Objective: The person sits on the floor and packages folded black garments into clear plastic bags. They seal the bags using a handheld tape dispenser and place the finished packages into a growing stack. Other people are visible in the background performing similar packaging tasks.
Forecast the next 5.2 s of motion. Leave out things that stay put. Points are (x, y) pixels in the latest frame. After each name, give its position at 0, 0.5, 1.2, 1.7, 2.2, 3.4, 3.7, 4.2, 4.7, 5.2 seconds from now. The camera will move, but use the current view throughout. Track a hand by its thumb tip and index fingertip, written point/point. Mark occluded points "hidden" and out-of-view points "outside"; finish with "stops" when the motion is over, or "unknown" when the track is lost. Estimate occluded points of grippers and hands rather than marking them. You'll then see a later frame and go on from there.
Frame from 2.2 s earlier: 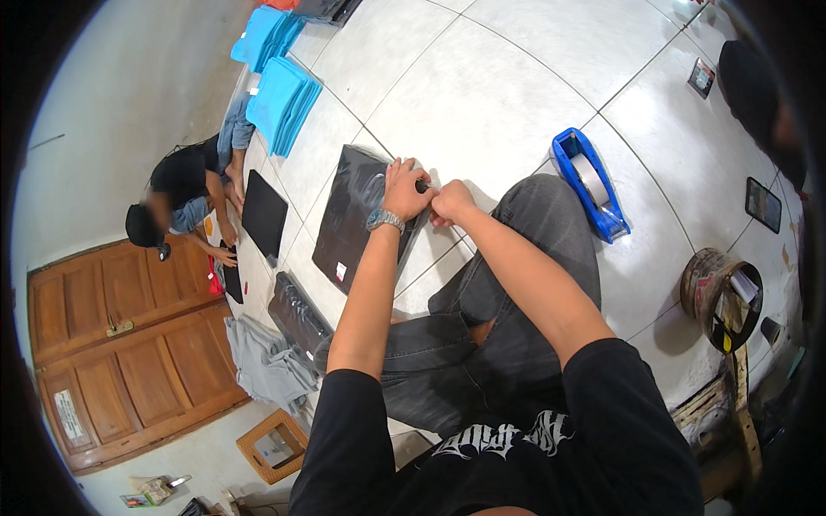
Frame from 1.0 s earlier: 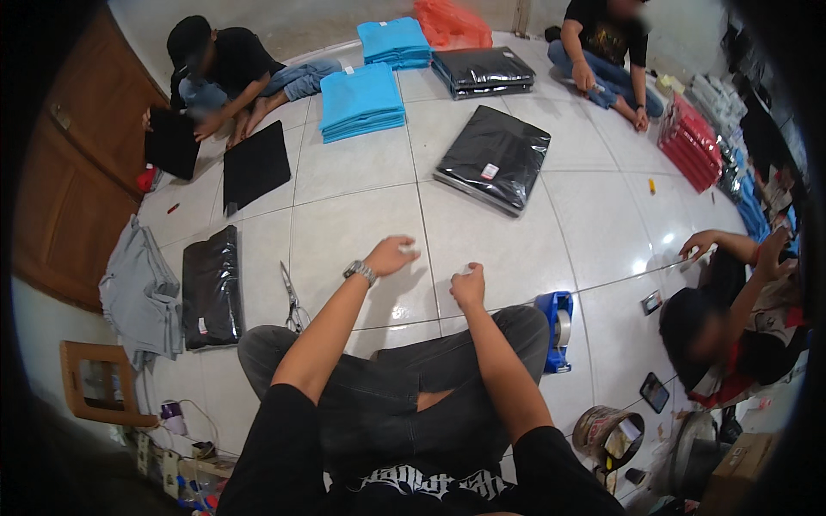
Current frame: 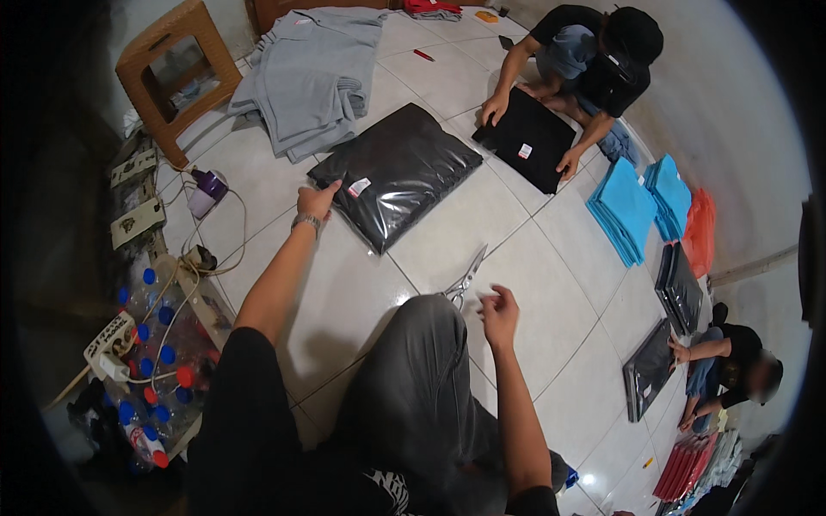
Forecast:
black garments in clear plastic bag: (398, 174) (404, 171) (390, 220) (470, 234) (553, 340) (555, 332) stops
left hand: (340, 183)/(316, 193) (354, 183)/(337, 184) (357, 258)/(347, 271) (445, 198)/(441, 197) (549, 297)/(531, 286) (555, 289)/(548, 287) (575, 297)/(584, 274) (562, 318)/(575, 287) (533, 324)/(517, 301) (544, 310)/(542, 309)
right hand: (485, 297)/(491, 287) (446, 174)/(455, 190) (448, 175)/(466, 165) (515, 252)/(517, 267) (564, 383)/(560, 392) (581, 369)/(579, 366) (589, 353)/(608, 346) (575, 349)/(597, 342) (564, 387)/(569, 388) (562, 384)/(561, 382)

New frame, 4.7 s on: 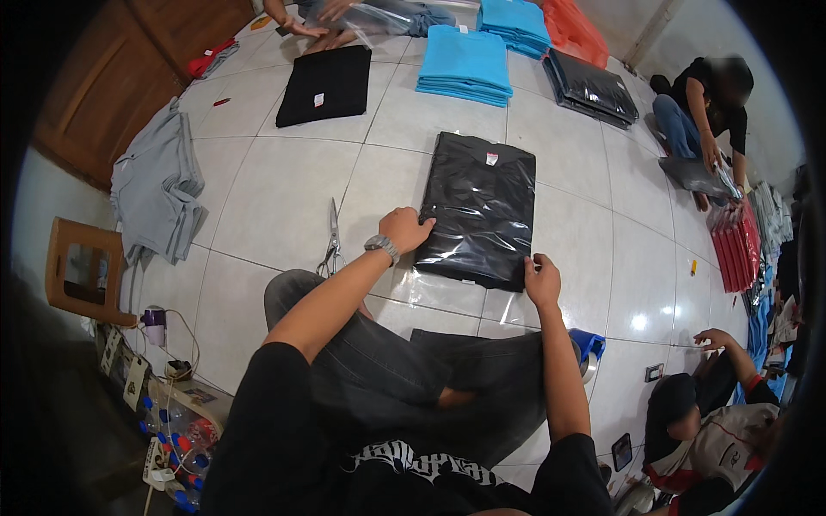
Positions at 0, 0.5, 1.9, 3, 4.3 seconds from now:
black garments in clear plastic bag: (478, 212) (477, 213) (495, 218) (490, 204) (487, 194)
left hand: (436, 225)/(412, 217) (434, 205)/(434, 205) (464, 257)/(438, 255) (442, 274)/(430, 242) (417, 241)/(409, 241)
right hand: (525, 257)/(536, 253) (522, 255)/(525, 254) (536, 259)/(555, 236) (502, 150)/(517, 130) (516, 276)/(524, 271)

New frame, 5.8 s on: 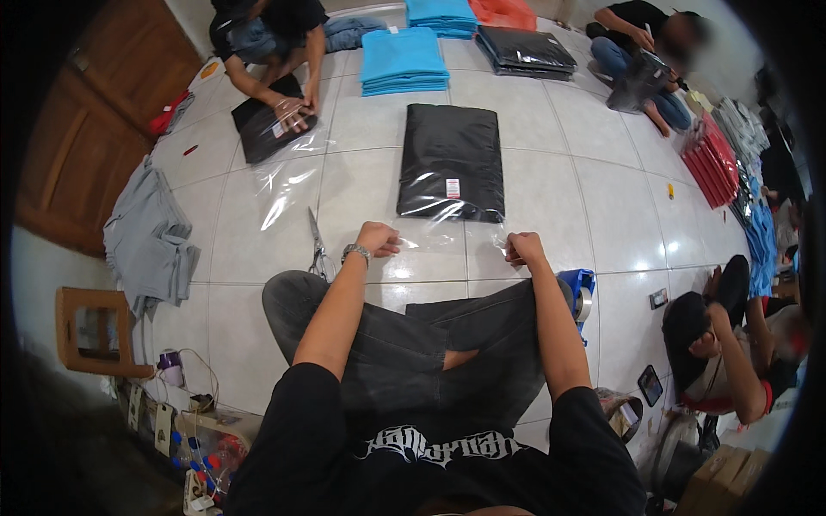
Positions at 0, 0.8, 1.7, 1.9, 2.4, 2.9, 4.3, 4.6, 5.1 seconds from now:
left hand: (398, 235)/(397, 236) (395, 217)/(396, 214) (394, 216)/(394, 219) (395, 213)/(395, 217) (395, 212)/(394, 216) (395, 212)/(394, 217) (397, 220)/(394, 225) (395, 220)/(387, 220) (390, 219)/(384, 217)
right hand: (510, 245)/(508, 247) (514, 230)/(512, 223) (510, 230)/(509, 232) (511, 227)/(510, 230) (509, 223)/(508, 226) (511, 226)/(511, 228) stops

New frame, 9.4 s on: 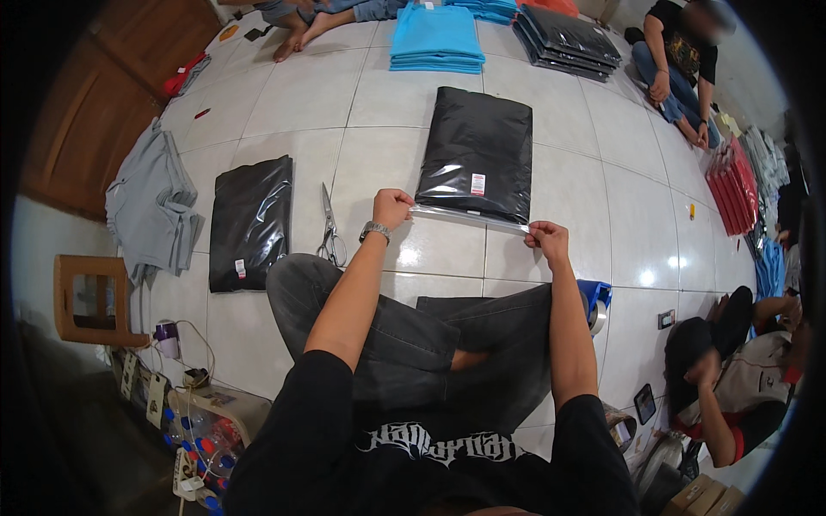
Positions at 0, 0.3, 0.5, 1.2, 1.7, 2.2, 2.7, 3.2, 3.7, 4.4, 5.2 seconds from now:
black garments in clear plastic bag: (476, 156) (472, 153) (479, 156) (474, 156) (471, 156) (442, 197) (442, 195) (454, 169) (463, 168) (462, 169) (452, 180)
left hand: (404, 205)/(411, 204) (401, 205)/(409, 204) (407, 206)/(413, 203) (401, 206)/(401, 206) (394, 202)/(395, 201) (365, 251)/(365, 252) (428, 268)/(453, 272) (427, 232)/(465, 232) (426, 226)/(466, 223) (432, 223)/(470, 226) (434, 229)/(478, 226)
right hand: (531, 229)/(529, 226) (531, 229)/(524, 226) (530, 233)/(527, 227) (527, 228)/(527, 228) (522, 230)/(521, 227) (501, 272)/(499, 269) (502, 269)/(500, 268) (577, 282)/(581, 273) (582, 342)/(577, 345) (571, 367)/(570, 372) (461, 228)/(459, 233)

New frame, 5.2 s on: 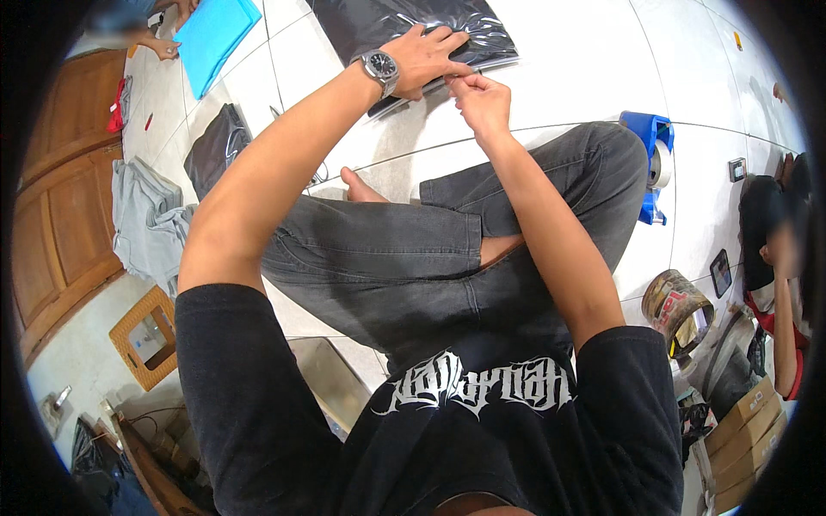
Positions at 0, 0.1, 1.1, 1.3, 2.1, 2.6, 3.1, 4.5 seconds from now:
black garments in clear plastic bag: (410, 28) (409, 32) (410, 33) (401, 32) (385, 33) (386, 22) (384, 17) (387, 13)
left hand: (415, 92)/(469, 70) (412, 92)/(470, 68) (410, 81)/(468, 70) (398, 91)/(465, 69) (430, 90)/(439, 59) (441, 83)/(461, 75) (429, 80)/(453, 70) (423, 84)/(447, 72)
right hand: (448, 79)/(448, 86) (448, 79)/(447, 86) (483, 84)/(490, 70) (503, 72)/(506, 66) (471, 84)/(465, 82) (512, 84)/(506, 74) (648, 199)/(645, 198) (636, 241)/(641, 241)

